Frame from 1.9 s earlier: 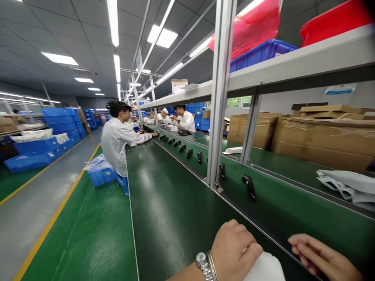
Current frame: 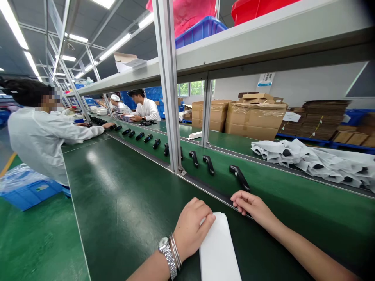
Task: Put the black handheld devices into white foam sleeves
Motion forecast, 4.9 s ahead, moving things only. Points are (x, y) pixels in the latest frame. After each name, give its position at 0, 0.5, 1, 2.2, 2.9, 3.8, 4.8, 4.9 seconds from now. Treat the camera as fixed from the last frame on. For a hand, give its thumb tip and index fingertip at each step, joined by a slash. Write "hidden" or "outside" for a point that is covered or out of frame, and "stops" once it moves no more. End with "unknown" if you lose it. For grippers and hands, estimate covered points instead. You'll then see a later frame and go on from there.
black handheld device: (209, 164) (209, 164) (225, 169) hidden hidden hidden hidden hidden
black handheld device: (166, 149) (166, 149) (166, 149) (166, 149) (220, 174) hidden hidden hidden
black handheld device: hidden (156, 141) (156, 141) (156, 141) (156, 141) (156, 141) (205, 155) (214, 166)
white foam sleeve: (219, 249) (220, 252) (220, 250) (242, 170) (328, 207) stops
white foam sleeve: hidden hidden hidden (220, 254) (219, 243) (233, 204) (255, 184) (255, 184)
white foam sleeve: hidden hidden hidden hidden hidden (219, 256) (214, 236) (215, 239)
left hand: (213, 214)/(212, 224) (204, 214)/(203, 216) (205, 207)/(208, 214) (203, 217)/(200, 220) (207, 209)/(207, 215) (200, 199)/(196, 205) (202, 208)/(204, 213) (205, 210)/(204, 214)
right hand: (235, 199)/(232, 202) (232, 184)/(229, 183) (225, 173)/(227, 163) (241, 168)/(239, 168) (217, 179)/(224, 162) (230, 169)/(227, 177) (206, 166)/(208, 157) (212, 172)/(217, 159)

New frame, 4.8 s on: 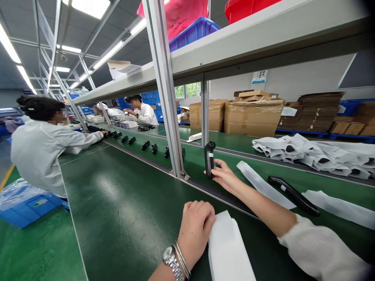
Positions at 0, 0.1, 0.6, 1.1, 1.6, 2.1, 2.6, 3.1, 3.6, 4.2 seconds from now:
black handheld device: (210, 159) (222, 171) (220, 204) hidden hidden hidden hidden hidden hidden hidden
white foam sleeve: (229, 250) (230, 254) (238, 256) (241, 180) (249, 176) stops
left hand: (211, 216)/(213, 222) (214, 218)/(213, 223) (217, 214)/(216, 221) (206, 203)/(206, 211) (211, 208)/(212, 216) (212, 216)/(215, 223) (213, 228)/(216, 228) (216, 231)/(218, 230) (216, 230)/(220, 231) (218, 226)/(222, 230)
right hand: (210, 169)/(211, 160) (218, 176)/(221, 161) (221, 204)/(214, 199) (224, 152)/(224, 157) (221, 194)/(216, 195) (221, 196)/(217, 198) (219, 200)/(215, 202) (219, 200)/(215, 202) (220, 199)/(216, 202) (222, 197)/(218, 200)

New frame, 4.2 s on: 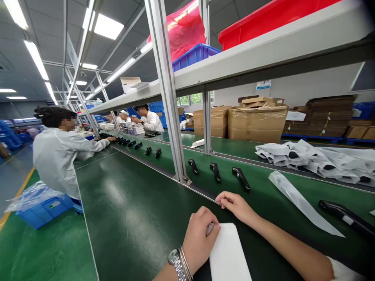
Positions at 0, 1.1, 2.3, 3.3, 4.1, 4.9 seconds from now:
black handheld device: (215, 172) (232, 176) (229, 194) hidden hidden hidden
black handheld device: (156, 158) (156, 158) (156, 158) (156, 158) (217, 196) hidden
white foam sleeve: (229, 254) (229, 254) (230, 257) (297, 207) stops
white foam sleeve: hidden hidden hidden (227, 257) (223, 254) (213, 247)
left hand: (215, 227)/(219, 230) (212, 233)/(209, 233) (218, 224)/(219, 228) (211, 226)/(211, 233) (214, 223)/(214, 228) (203, 207)/(204, 214)
right hand: (221, 201)/(217, 203) (231, 183)/(230, 176) (225, 200)/(234, 177) (239, 181)/(237, 177) (221, 198)/(228, 177) (211, 219)/(208, 226)

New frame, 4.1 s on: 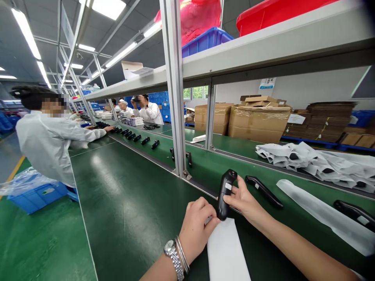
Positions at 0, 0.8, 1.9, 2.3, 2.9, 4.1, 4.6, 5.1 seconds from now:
black handheld device: (173, 154) (173, 154) (173, 154) (173, 154) (173, 154) (173, 154) (229, 170) (241, 190)
white foam sleeve: (226, 251) (223, 246) outside stops
left hand: (216, 219)/(216, 223) (206, 202)/(207, 209) (214, 211)/(216, 218) (215, 213)/(218, 219) (216, 216)/(219, 222) (215, 225)/(209, 222) (212, 218)/(212, 220) (215, 218)/(218, 223)
right hand: (225, 194)/(231, 174) (217, 215)/(211, 222) (227, 200)/(222, 204) (227, 200)/(222, 205) (226, 201)/(222, 205) (228, 196)/(222, 198) (229, 175)/(229, 167) (231, 192)/(241, 169)

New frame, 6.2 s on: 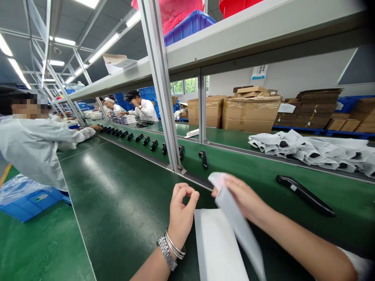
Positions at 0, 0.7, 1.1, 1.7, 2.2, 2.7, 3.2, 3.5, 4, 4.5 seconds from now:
black handheld device: (182, 152) (182, 152) (182, 152) (182, 152) (202, 158) (211, 176) (209, 178) (203, 186) (201, 189) hidden
white foam sleeve: (237, 222) (318, 194) stops
white foam sleeve: (217, 248) (217, 248) (218, 243) (218, 244) (217, 237) (219, 244) (223, 247) (222, 249) (220, 248) (219, 236)
left hand: (196, 192)/(196, 199) (202, 207)/(198, 209) (203, 204)/(202, 214) (206, 208)/(204, 218) (205, 207)/(205, 216) (207, 207)/(208, 212) (213, 213)/(214, 216) (216, 216)/(216, 218) (214, 212)/(213, 216) (200, 198)/(200, 203)
right hand: (222, 179)/(216, 183) (221, 187)/(216, 188) (221, 188)/(217, 191) (218, 183)/(214, 183) (203, 163)/(207, 153) (219, 181)/(227, 161) (220, 183)/(230, 160) (215, 192)/(223, 166) (214, 193)/(216, 172) (214, 190)/(212, 197)

